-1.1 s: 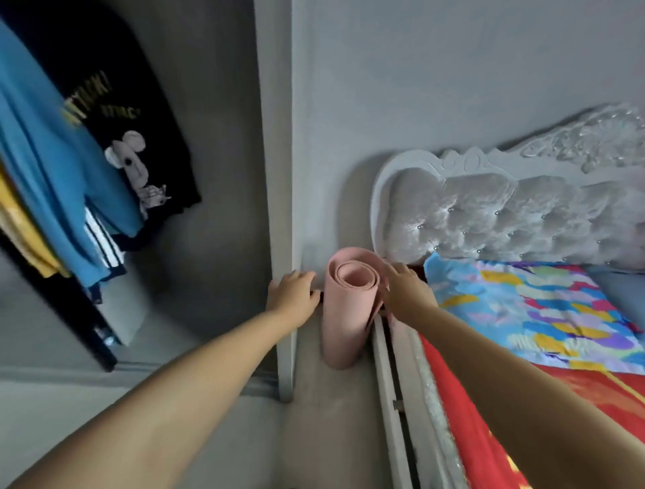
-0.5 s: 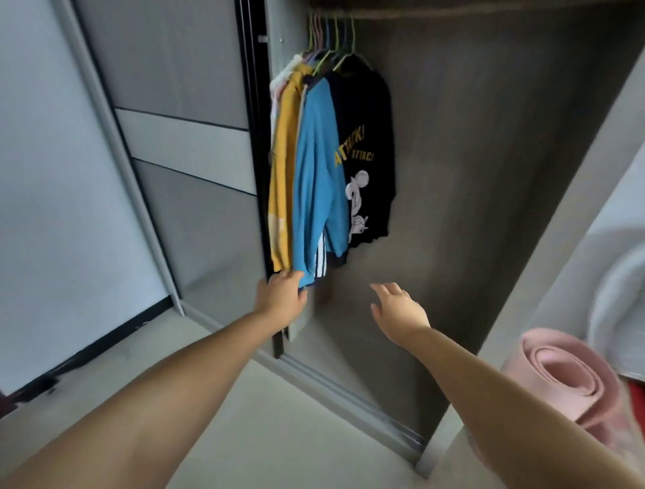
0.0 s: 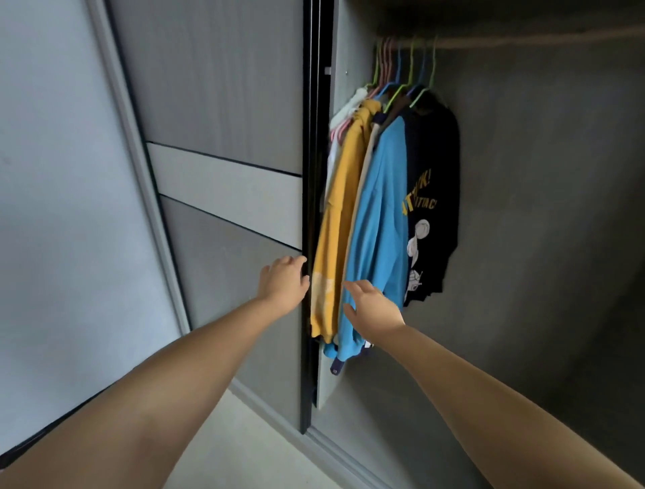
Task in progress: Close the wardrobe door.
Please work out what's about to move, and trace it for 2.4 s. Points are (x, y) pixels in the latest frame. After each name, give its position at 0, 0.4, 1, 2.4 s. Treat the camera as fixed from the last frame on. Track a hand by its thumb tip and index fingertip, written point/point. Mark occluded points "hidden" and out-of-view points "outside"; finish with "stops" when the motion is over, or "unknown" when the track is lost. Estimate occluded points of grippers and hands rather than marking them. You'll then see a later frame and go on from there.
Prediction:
gray sliding wardrobe door with white stripe: (237, 200) (242, 182) (233, 180) (392, 181)
left hand: (304, 273)/(303, 256) (288, 207)/(291, 175) (297, 202)/(313, 170) (440, 259)/(476, 207)
right hand: (348, 300)/(345, 279) (298, 229)/(318, 207) (312, 220)/(325, 216) (500, 257)/(538, 213)

